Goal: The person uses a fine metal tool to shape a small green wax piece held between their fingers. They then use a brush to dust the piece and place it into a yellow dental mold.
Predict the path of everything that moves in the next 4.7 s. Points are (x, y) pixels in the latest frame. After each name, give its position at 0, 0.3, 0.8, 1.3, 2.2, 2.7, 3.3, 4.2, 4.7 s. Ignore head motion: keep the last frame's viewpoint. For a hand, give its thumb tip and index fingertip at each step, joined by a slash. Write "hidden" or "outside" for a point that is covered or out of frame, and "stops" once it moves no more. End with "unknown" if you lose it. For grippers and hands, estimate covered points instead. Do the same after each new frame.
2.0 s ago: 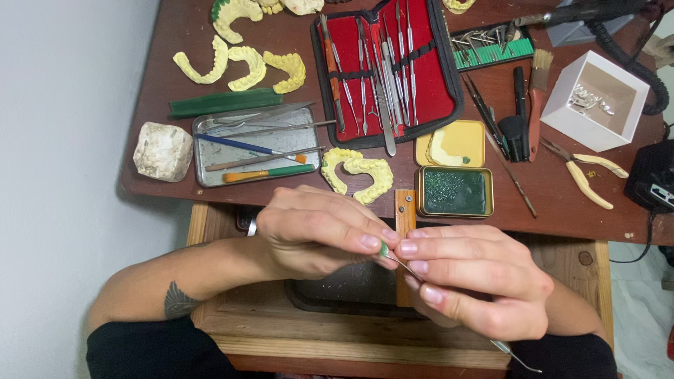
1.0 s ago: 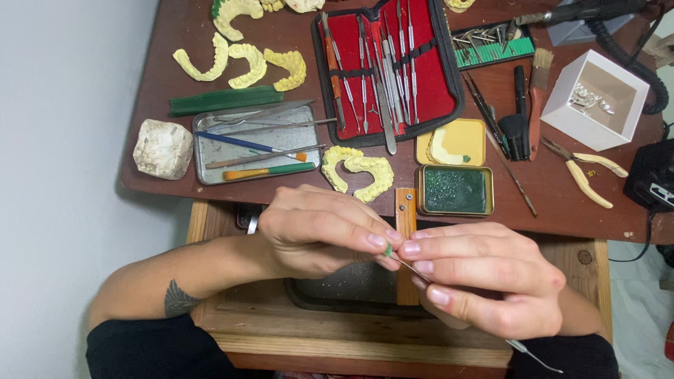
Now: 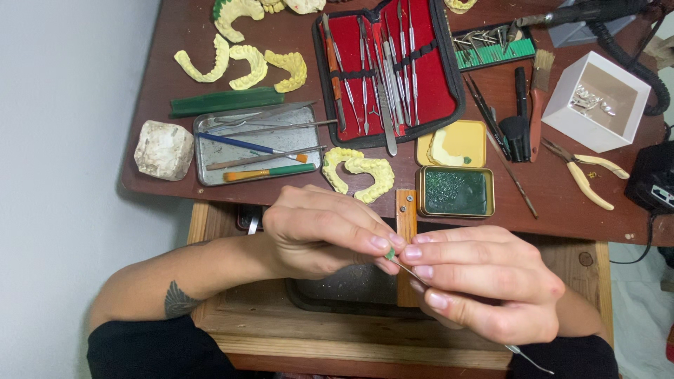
right hand: (426, 300)/(432, 298) (420, 299)/(426, 299) (425, 298)/(431, 296) (419, 295)/(430, 300) (427, 296)/(431, 296) (420, 298)/(427, 295) (427, 297)/(434, 298) (420, 284)/(440, 296) (426, 280)/(443, 286)

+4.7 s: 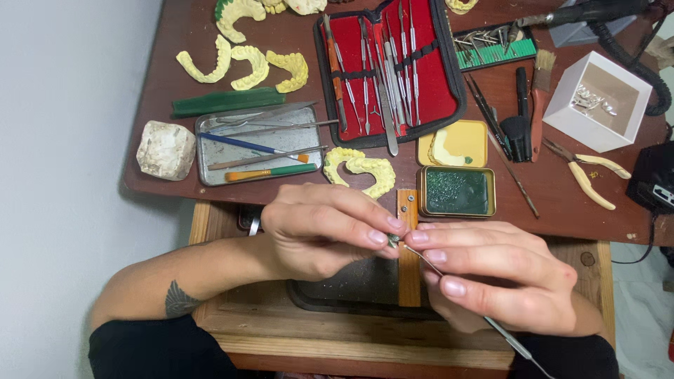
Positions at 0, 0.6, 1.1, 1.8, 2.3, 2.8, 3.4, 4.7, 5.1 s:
small green wax piece: (393, 240) (394, 246) (394, 248) (396, 249) stops
left hand: (392, 260)/(381, 242) (385, 257)/(383, 248) (385, 258)/(382, 250) (389, 262)/(383, 251) (387, 261)/(382, 253) (390, 263)/(383, 254) (385, 261)/(385, 256) (390, 267)/(384, 260) (396, 273)/(386, 253)
right hand: (427, 280)/(444, 285) (426, 292)/(434, 289) (428, 292)/(438, 289) (428, 289)/(440, 287) (426, 286)/(440, 289) (428, 286)/(438, 287) (432, 291)/(442, 290) (434, 295)/(443, 293) (426, 295)/(446, 295)

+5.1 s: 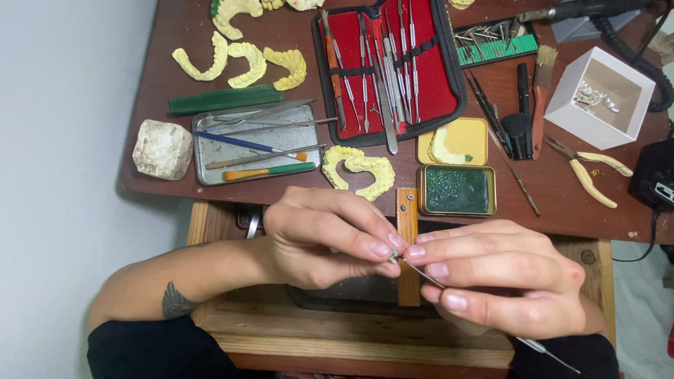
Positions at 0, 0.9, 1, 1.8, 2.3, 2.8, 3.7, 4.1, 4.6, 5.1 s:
thin metal carving tool: (490, 319) (485, 327) (485, 327) (500, 317) (507, 321) (506, 323) (495, 330) stops
left hand: (396, 275)/(385, 255) (396, 282)/(381, 257) (398, 284)/(383, 259) (400, 264)/(392, 238) (385, 258)/(388, 253) (376, 256)/(381, 259) (380, 261)/(383, 265) stops
right hand: (426, 297)/(446, 298) (430, 304)/(441, 306) (429, 305)/(439, 305) (430, 281)/(444, 288) (435, 301)/(445, 295) (440, 308)/(444, 301) (430, 308)/(436, 306) (440, 308)/(439, 298) (430, 306)/(438, 306) (434, 308)/(446, 309)

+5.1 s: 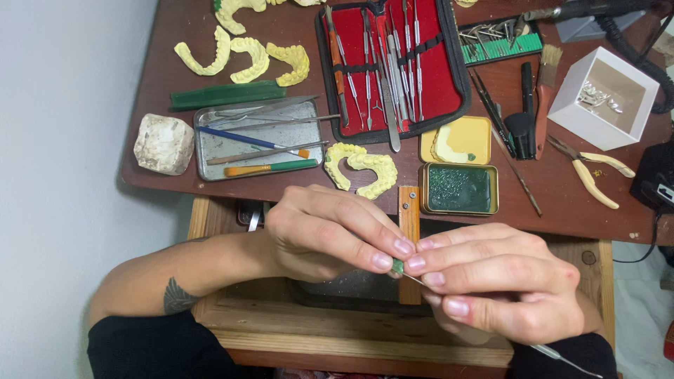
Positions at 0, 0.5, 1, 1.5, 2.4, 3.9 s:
thin metal carving tool: (502, 328) (498, 331) (485, 332) (494, 330) (497, 330) (524, 317)
right hand: (437, 307)/(450, 308) (438, 305)/(442, 306) (435, 309)/(441, 312) (435, 307)/(442, 303) (432, 309)/(446, 308) (433, 293)/(455, 298)

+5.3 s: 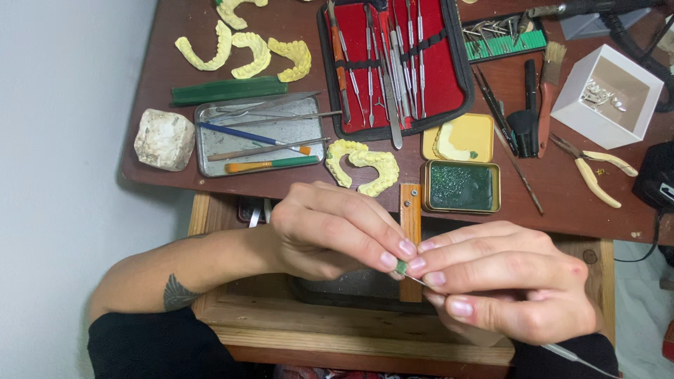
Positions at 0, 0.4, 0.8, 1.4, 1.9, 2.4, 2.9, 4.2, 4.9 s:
small green wax piece: (401, 267) (400, 262) (398, 255) (400, 248) (400, 250) (399, 255) (399, 257) (402, 251) (404, 255)
thin metal carving tool: (513, 328) (513, 330) (508, 330) (498, 327) (504, 327) (496, 334) (501, 335) (501, 327) (514, 329)
left hand: (388, 260)/(393, 263) (393, 269)/(392, 260) (392, 264)/(390, 256) (390, 259)/(391, 250) (400, 265)/(392, 251) (390, 268)/(390, 256) (389, 268)/(390, 260) (404, 267)/(393, 252) (406, 271)/(396, 257)
right hand: (443, 309)/(447, 298) (432, 299)/(453, 307) (434, 298)/(453, 302) (442, 301)/(445, 291) (447, 298)/(458, 291) (439, 312)/(448, 304) (432, 302)/(445, 301) (442, 309)/(440, 299) (455, 310)/(448, 296)

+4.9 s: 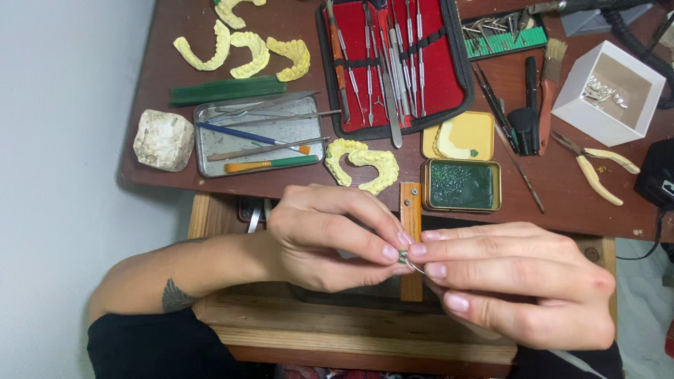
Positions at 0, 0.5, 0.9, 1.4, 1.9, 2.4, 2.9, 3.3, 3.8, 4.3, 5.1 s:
right hand: (454, 311)/(447, 297) (460, 312)/(453, 303) (463, 311)/(452, 301) (459, 306)/(444, 278) (457, 306)/(452, 287) (457, 308)/(436, 267) (457, 307)/(434, 270) (454, 306)/(439, 272) (451, 312)/(433, 272) (446, 312)/(435, 276) (445, 318)/(438, 279)

